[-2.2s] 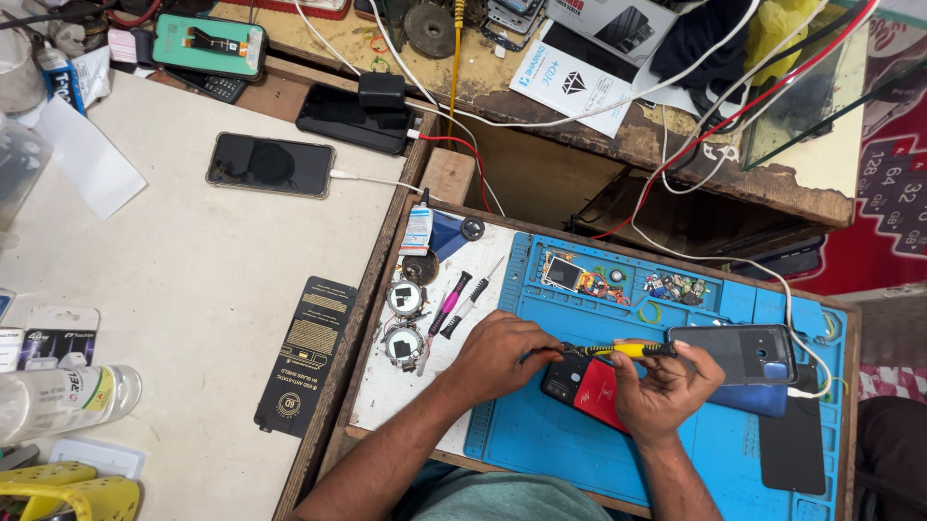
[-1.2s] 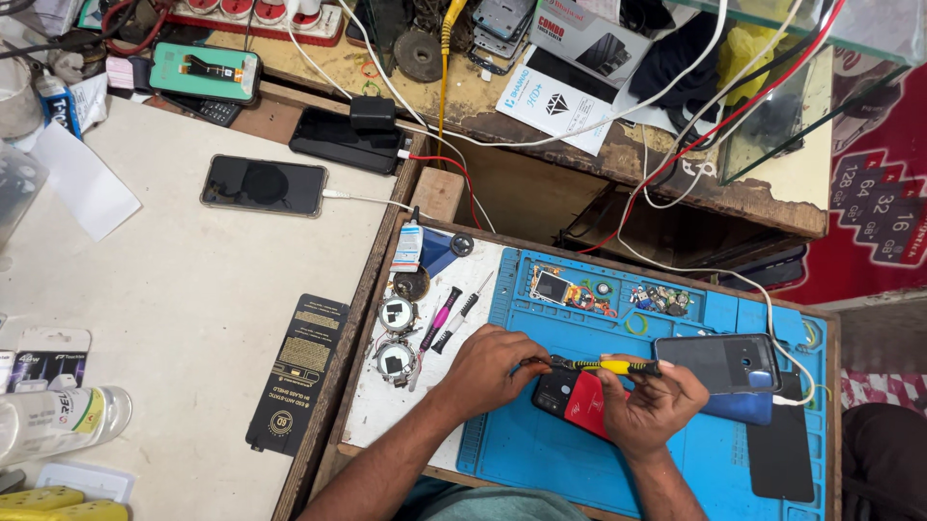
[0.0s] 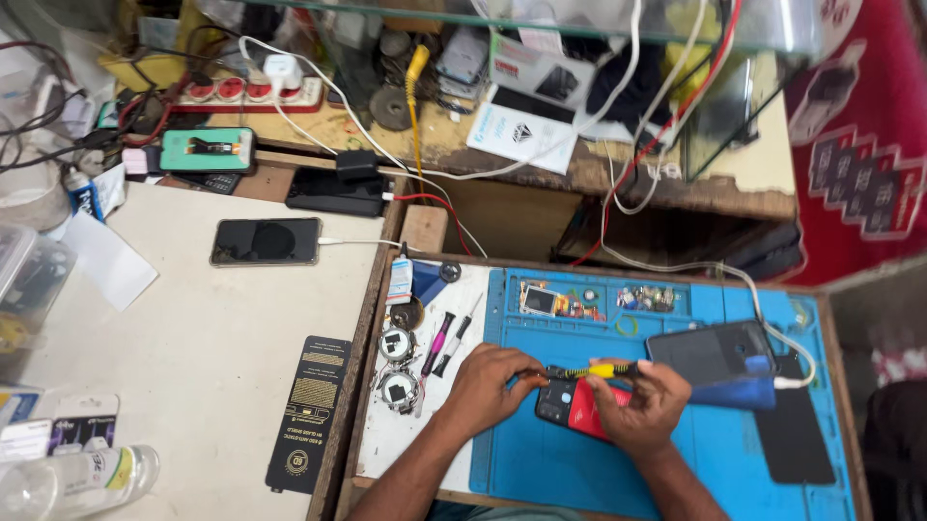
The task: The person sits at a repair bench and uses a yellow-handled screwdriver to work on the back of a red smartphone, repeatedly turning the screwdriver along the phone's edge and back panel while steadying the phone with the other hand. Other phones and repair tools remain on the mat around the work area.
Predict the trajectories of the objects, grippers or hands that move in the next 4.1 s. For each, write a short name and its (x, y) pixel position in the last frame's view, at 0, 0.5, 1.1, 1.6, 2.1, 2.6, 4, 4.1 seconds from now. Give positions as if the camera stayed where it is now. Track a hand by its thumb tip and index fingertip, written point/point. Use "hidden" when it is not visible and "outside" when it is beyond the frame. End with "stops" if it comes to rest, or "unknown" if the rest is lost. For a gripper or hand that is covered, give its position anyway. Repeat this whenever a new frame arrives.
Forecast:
yellow-handled screwdriver: (601, 370) (573, 368) (574, 367) (588, 377) (610, 371) (612, 368) stops
red and black smartphone: (585, 407) (544, 399) (544, 393) (594, 404) (591, 398) stops
left hand: (541, 381)/(536, 373) (502, 371)/(505, 360) (511, 378)/(533, 365) (548, 378)/(549, 371) stops
right hand: (592, 380)/(643, 364) (556, 386)/(593, 359) (554, 381)/(596, 358) (578, 385)/(602, 368) (601, 378)/(648, 373) (605, 375)/(652, 367) (599, 372)/(651, 354) (601, 371)/(650, 353)

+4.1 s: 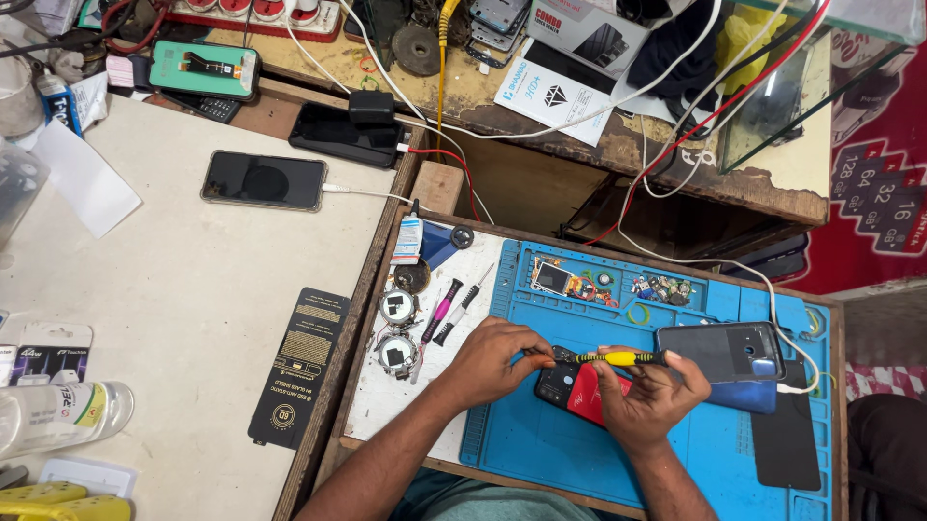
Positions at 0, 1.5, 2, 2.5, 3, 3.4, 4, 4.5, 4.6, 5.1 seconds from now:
yellow-handled screwdriver: (618, 357) (613, 358) (613, 359) (613, 361) (601, 363) (612, 362) (629, 357) (653, 353) (652, 350) (640, 344)
right hand: (601, 364)/(659, 352) (590, 365)/(651, 353) (591, 367)/(652, 355) (592, 369)/(658, 356) (579, 370)/(642, 362) (588, 369)/(652, 359) (606, 365)/(674, 353) (627, 360)/(680, 351) (623, 353)/(705, 347) (615, 346)/(692, 336)

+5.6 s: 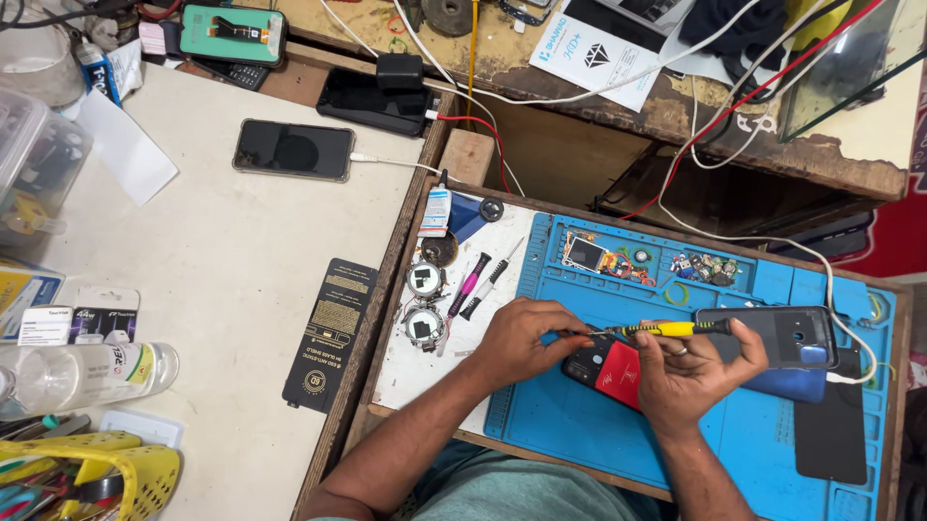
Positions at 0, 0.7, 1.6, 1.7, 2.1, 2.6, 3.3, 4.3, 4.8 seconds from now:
yellow-handled screwdriver: (672, 329) (667, 330) (658, 341) (656, 340) (654, 342) (658, 339) (729, 338) (713, 382) (722, 375)
left hand: (589, 346)/(581, 334) (584, 341)/(579, 335) (581, 340)/(577, 336) (582, 341)/(578, 337) (582, 342)/(577, 337) (583, 343)/(578, 337) (578, 346)/(575, 340) (570, 328)/(566, 324) (568, 330)/(567, 324)
right hand: (647, 335)/(726, 320) (641, 337)/(719, 320) (629, 345)/(702, 341) (628, 344)/(701, 342) (629, 345)/(699, 344) (629, 344)/(705, 335) (700, 339)/(785, 341) (694, 387)/(750, 368) (707, 378)/(762, 357)

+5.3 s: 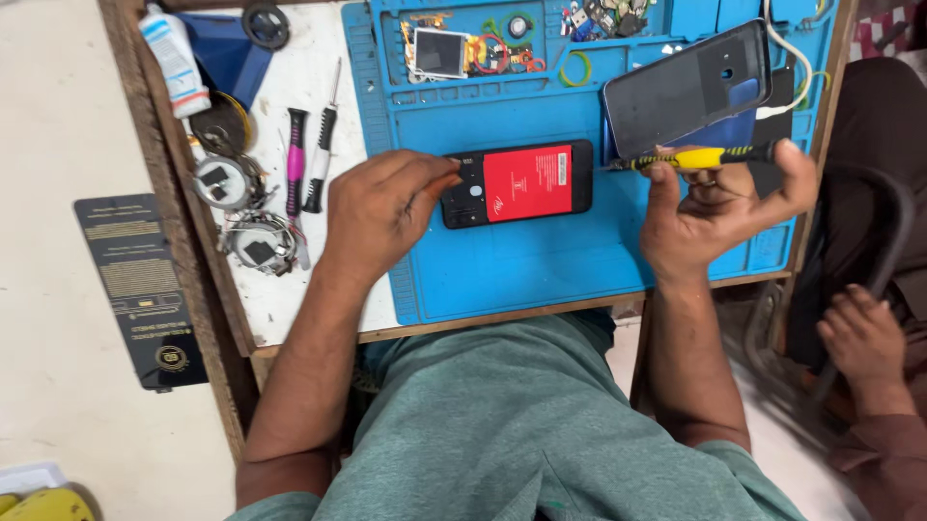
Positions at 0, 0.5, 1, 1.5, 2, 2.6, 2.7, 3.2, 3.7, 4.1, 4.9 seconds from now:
yellow-handled screwdriver: (697, 158) (680, 167) (698, 175) (721, 190) (667, 196) (544, 226) (534, 224) (512, 228) (492, 196) (468, 200) (463, 204)
red and black smartphone: (517, 182) (516, 182) (517, 183) (516, 183) (515, 183) (507, 179) (505, 181) (507, 179) (517, 157) stops
left hand: (453, 181)/(448, 168) (451, 172)/(444, 163) (442, 160)/(428, 156) (450, 162)/(434, 155) (449, 153)/(435, 146) (449, 148)/(438, 146) (450, 148)/(438, 146) (455, 147)/(441, 146) (448, 133)/(442, 127) (444, 132)/(438, 126) (442, 134)/(435, 126)
right hand: (660, 162)/(771, 149) (644, 161)/(747, 153) (667, 170)/(781, 173) (693, 183)/(808, 195) (638, 191)/(747, 193) (517, 231)/(587, 230) (508, 230)/(578, 230) (488, 233)/(550, 235) (457, 213)/(477, 186) (463, 212)/(471, 192) (467, 219)/(476, 193)

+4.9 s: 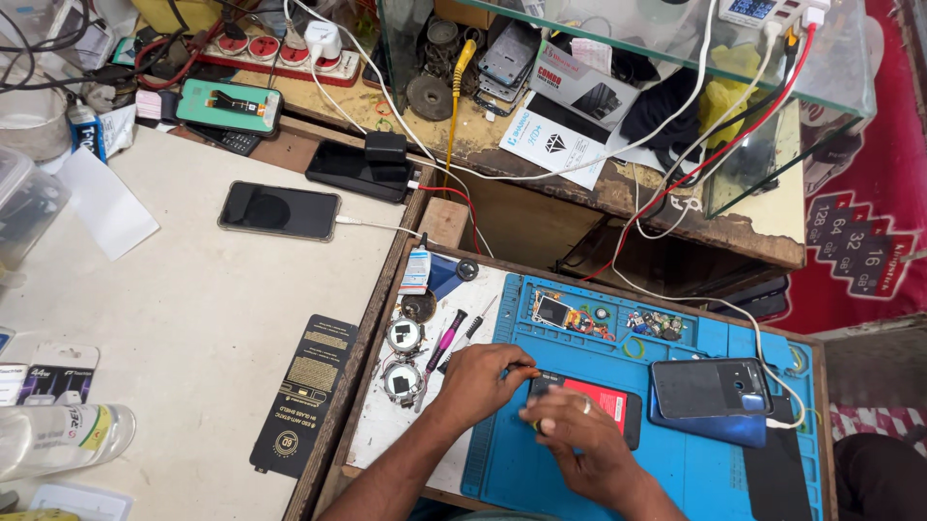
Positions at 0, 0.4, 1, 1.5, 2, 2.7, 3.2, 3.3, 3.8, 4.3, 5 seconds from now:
yellow-handled screwdriver: (542, 423) (557, 412) (549, 420) (590, 426) (586, 419) (641, 386) (621, 375) (623, 375) (621, 393) (615, 394) (611, 396)
left hand: (535, 372)/(529, 366) (534, 374)/(529, 367) (534, 375)/(529, 369) (539, 382)/(530, 376) (540, 380)/(533, 376) (559, 415)/(553, 401) (553, 397)/(549, 384) stops
right hand: (537, 438)/(557, 415) (531, 428)/(563, 406) (540, 441)/(565, 413) (573, 437)/(630, 425) (574, 422)/(633, 404) (644, 384)/(676, 377) (617, 371)/(657, 360) (619, 373)/(659, 363) (612, 395)/(667, 392) (604, 397)/(656, 393) (599, 399)/(652, 400)

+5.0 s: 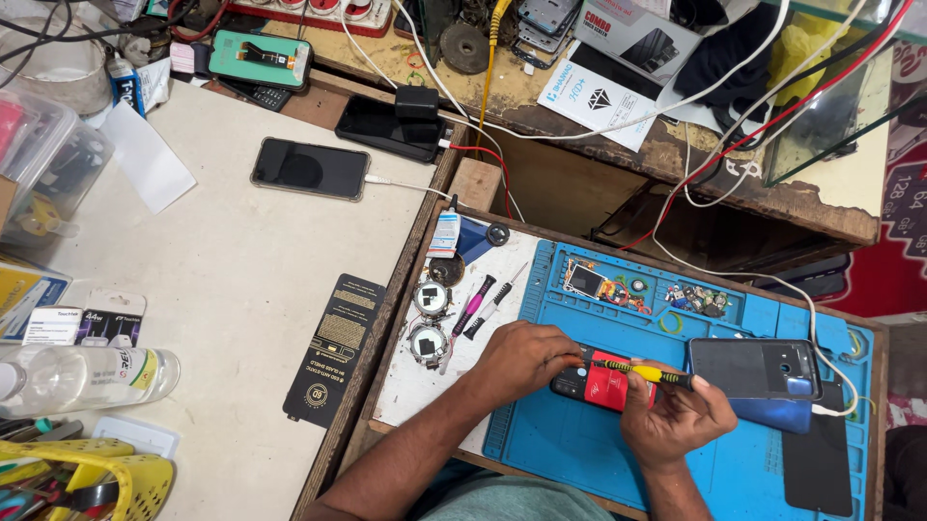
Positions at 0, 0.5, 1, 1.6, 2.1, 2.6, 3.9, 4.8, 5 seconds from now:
yellow-handled screwdriver: (646, 372) (646, 371) (651, 381) (751, 415) (736, 422) (709, 406) (710, 375) (708, 378) (699, 368)
left hand: (578, 366)/(576, 355) (578, 365)/(576, 356) (568, 367)/(577, 362) (574, 370)/(569, 359) (572, 377)/(563, 363) (574, 378)/(562, 363) (573, 366)/(558, 353) stops
right hand: (633, 375)/(691, 379) (633, 375)/(690, 375) (638, 387)/(678, 375) (740, 416)/(813, 431) (726, 423)/(789, 439) (687, 414)/(750, 415) (688, 385)/(749, 376) (690, 380)/(746, 372) (679, 369)/(741, 357)

